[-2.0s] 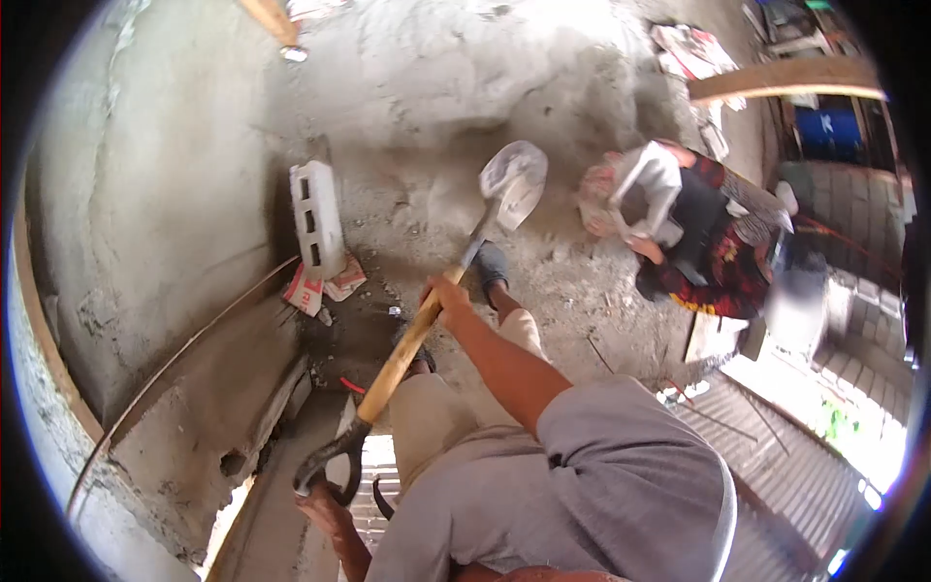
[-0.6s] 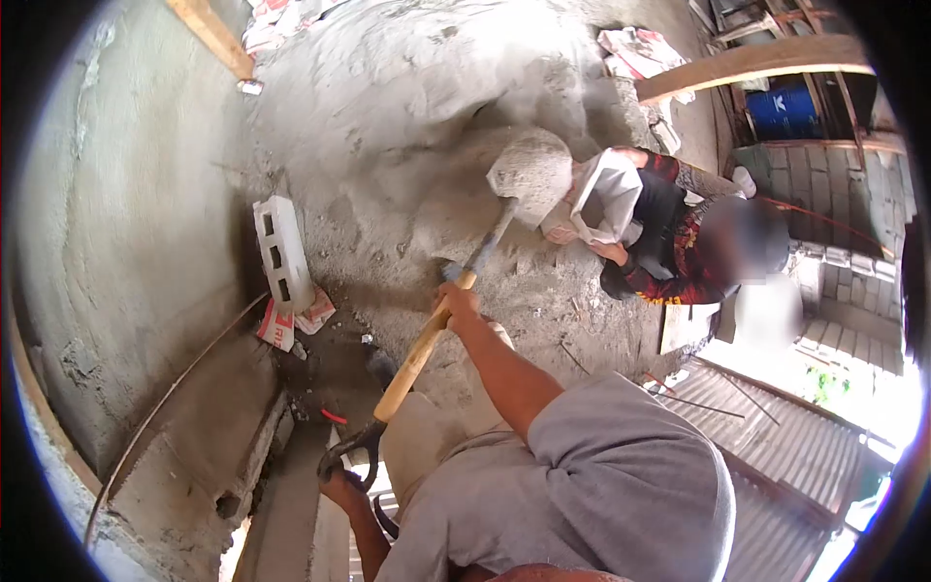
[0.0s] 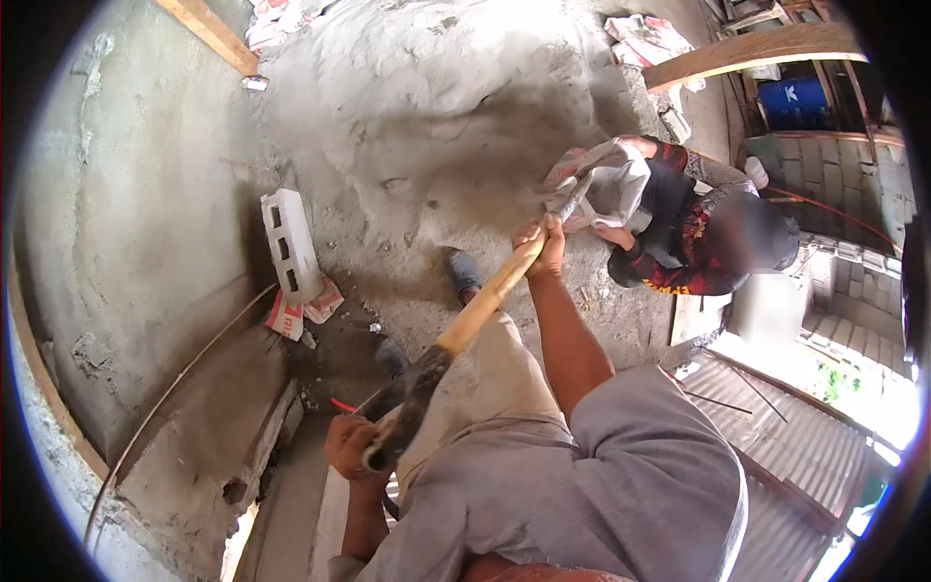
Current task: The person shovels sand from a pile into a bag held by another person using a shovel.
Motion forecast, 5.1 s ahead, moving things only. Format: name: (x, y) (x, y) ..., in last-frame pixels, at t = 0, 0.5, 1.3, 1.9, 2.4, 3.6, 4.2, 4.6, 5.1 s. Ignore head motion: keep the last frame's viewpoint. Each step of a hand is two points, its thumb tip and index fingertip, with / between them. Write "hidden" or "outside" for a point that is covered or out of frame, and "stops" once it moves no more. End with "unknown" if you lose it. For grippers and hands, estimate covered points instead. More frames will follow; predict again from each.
wooden-shafted shovel with black D-grip: (495, 291) (375, 372) (395, 307) (480, 282) (483, 282) (417, 266) (471, 308) (529, 291) (404, 323)
left hand: (389, 424)/(374, 427) (338, 511)/(338, 509) (336, 431)/(337, 431) (347, 410)/(341, 406) (337, 447)/(322, 451) (360, 364)/(355, 363) (350, 440)/(352, 446) (436, 424)/(428, 427) (323, 466)/(321, 465)
right hand: (545, 214)/(536, 221) (368, 351)/(369, 355) (395, 269)/(398, 273) (505, 228)/(503, 234) (506, 223)/(502, 230) (421, 222)/(429, 227) (478, 268)/(480, 272) (560, 217)/(556, 224) (405, 292)/(404, 299)

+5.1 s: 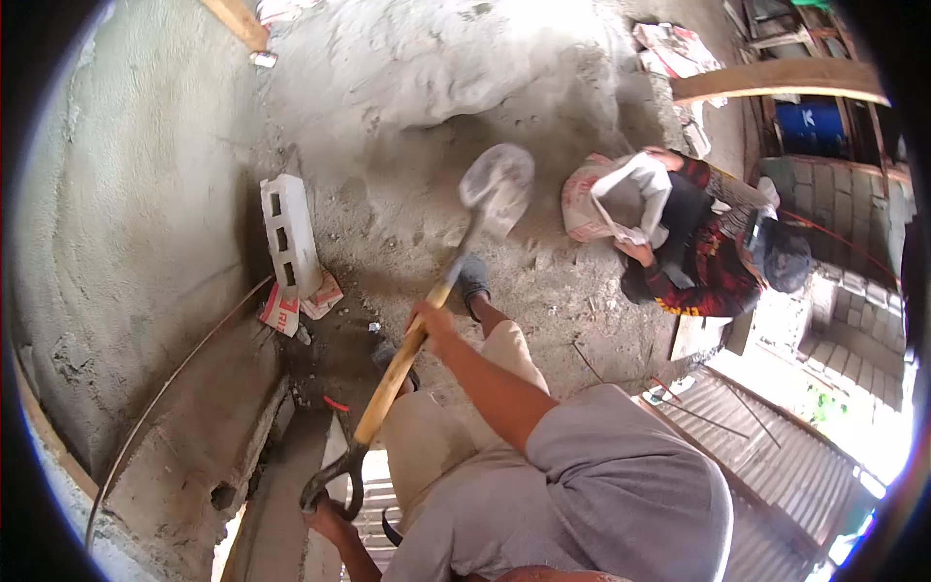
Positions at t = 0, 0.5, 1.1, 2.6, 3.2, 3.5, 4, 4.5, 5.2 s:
wooden-shafted shovel with black D-grip: (415, 338) (441, 259) (448, 297) (368, 376) (364, 385) (372, 371) (382, 327) (407, 287) (398, 289)
left hand: (321, 487)/(319, 486) (358, 357)/(353, 356) (356, 419)/(359, 424) (281, 533)/(274, 527) (267, 521)/(262, 519) (283, 518)/(269, 512) (316, 422)/(306, 427) (439, 264)/(430, 264) (387, 315)/(373, 315)
right hand: (416, 302)/(414, 309) (452, 222)/(452, 227) (457, 253)/(457, 260) (369, 323)/(370, 330) (370, 338)/(370, 345) (370, 339)/(372, 347) (490, 209)/(501, 198) (488, 194)/(491, 183) (541, 244)/(551, 238)

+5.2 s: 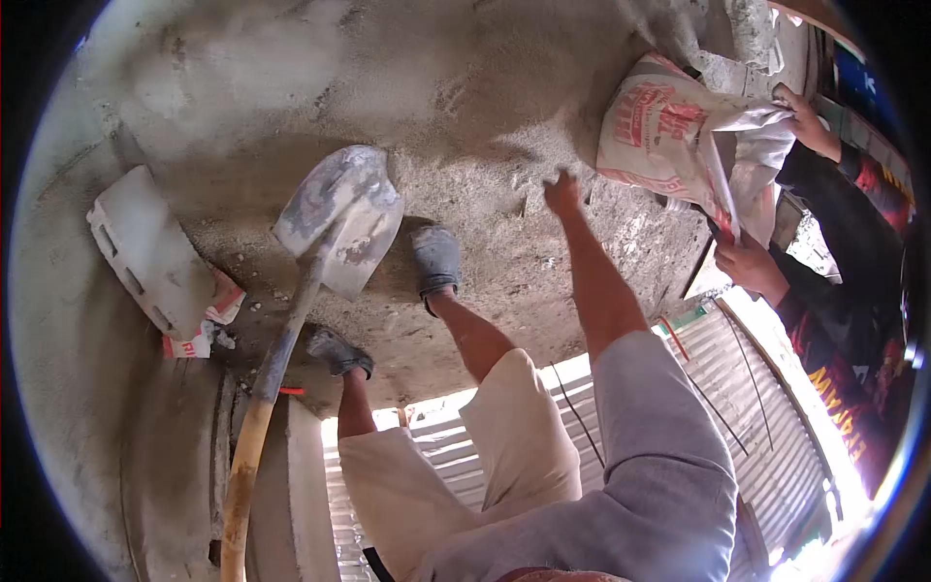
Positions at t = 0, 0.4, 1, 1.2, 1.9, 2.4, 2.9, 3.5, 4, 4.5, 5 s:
wooden-shafted shovel with black D-grip: (265, 396) (263, 388) (273, 391) (263, 401) (274, 453) (253, 351) (326, 430) outside outside (297, 442) (307, 427)
left hand: (255, 487)/(240, 475) (251, 484)/(236, 473) (245, 511)/(230, 498) (232, 561)/(217, 545) (256, 552)/(253, 539) (297, 502)/(290, 499) (311, 556)/(314, 556) outside outside (314, 566)/(307, 554) (305, 546)/(306, 545)
right hand: (537, 179)/(555, 166) (550, 180)/(571, 163) (564, 210)/(579, 189) (522, 267)/(525, 259) (257, 411)/(263, 410) (209, 296)/(216, 303) (293, 353)/(303, 362) (674, 475)/(650, 472) (545, 580)/(517, 571) (281, 372)/(284, 378) (283, 355)/(289, 362)

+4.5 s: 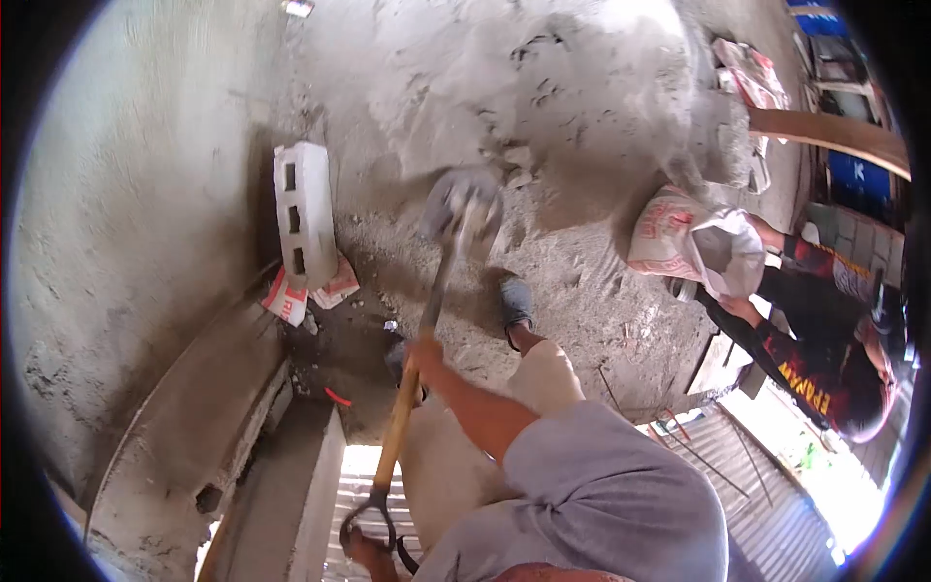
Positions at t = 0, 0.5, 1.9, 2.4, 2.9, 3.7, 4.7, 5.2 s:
wooden-shafted shovel with black D-grip: (410, 375) (457, 337) outside hidden outside outside outside outside
left hand: (358, 514)/(354, 502) (365, 484)/(366, 482) unknown
right hand: (415, 323)/(413, 329) (461, 284)/(463, 290) (619, 500)/(582, 472) unknown

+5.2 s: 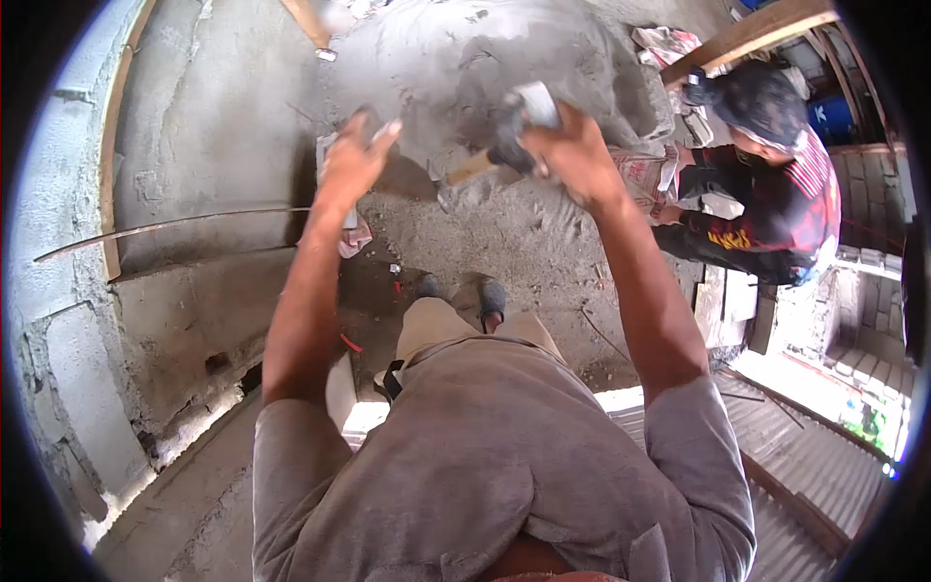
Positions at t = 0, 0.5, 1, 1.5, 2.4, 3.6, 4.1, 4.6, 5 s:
wooden-shafted shovel with black D-grip: (477, 166) (486, 185) (539, 127) (518, 71) (543, 55) (679, 254) (729, 305) (733, 322) (732, 305)
left hand: (392, 122)/(361, 108) (183, 164)/(174, 152) (186, 217)/(184, 220) (186, 218)/(181, 218) (188, 216)/(182, 223) (346, 230)/(342, 232) (404, 238)/(401, 233) (464, 244)/(459, 236) (503, 201)/(491, 193)
right hand: (527, 134)/(525, 127) (575, 161)/(575, 147) (636, 93)/(633, 92) (569, 19)/(575, 23) (582, 11)/(581, 10) (796, 324)/(791, 331) (767, 335)/(765, 340) (768, 350)/(766, 354) (765, 334)/(763, 338)

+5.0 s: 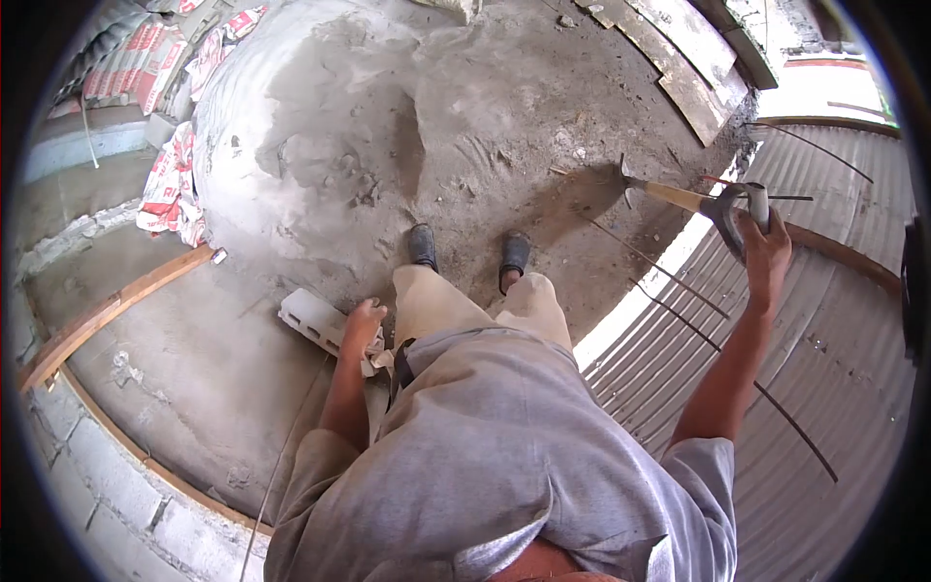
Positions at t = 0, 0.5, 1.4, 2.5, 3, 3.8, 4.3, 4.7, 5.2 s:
wooden-shafted shovel with black D-grip: (678, 196) (668, 185) (680, 188) (700, 188) (715, 156) (741, 121) (718, 55) (695, 46) (663, 14)
left hand: (384, 305)/(376, 298) (415, 209)/(410, 204) (469, 231)/(471, 222) (505, 237)/(502, 228) (319, 234)/(314, 227) (401, 141)/(396, 144) (438, 137)/(427, 143) (461, 159)/(447, 164) (435, 314)/(432, 315)
right hand: (751, 209)/(753, 208) (720, 263)/(725, 265) (645, 287)/(649, 293) (755, 231)/(759, 238) (812, 179)/(813, 192) (827, 134)/(827, 143) (786, 34)/(790, 43) outside/(745, 2) outside

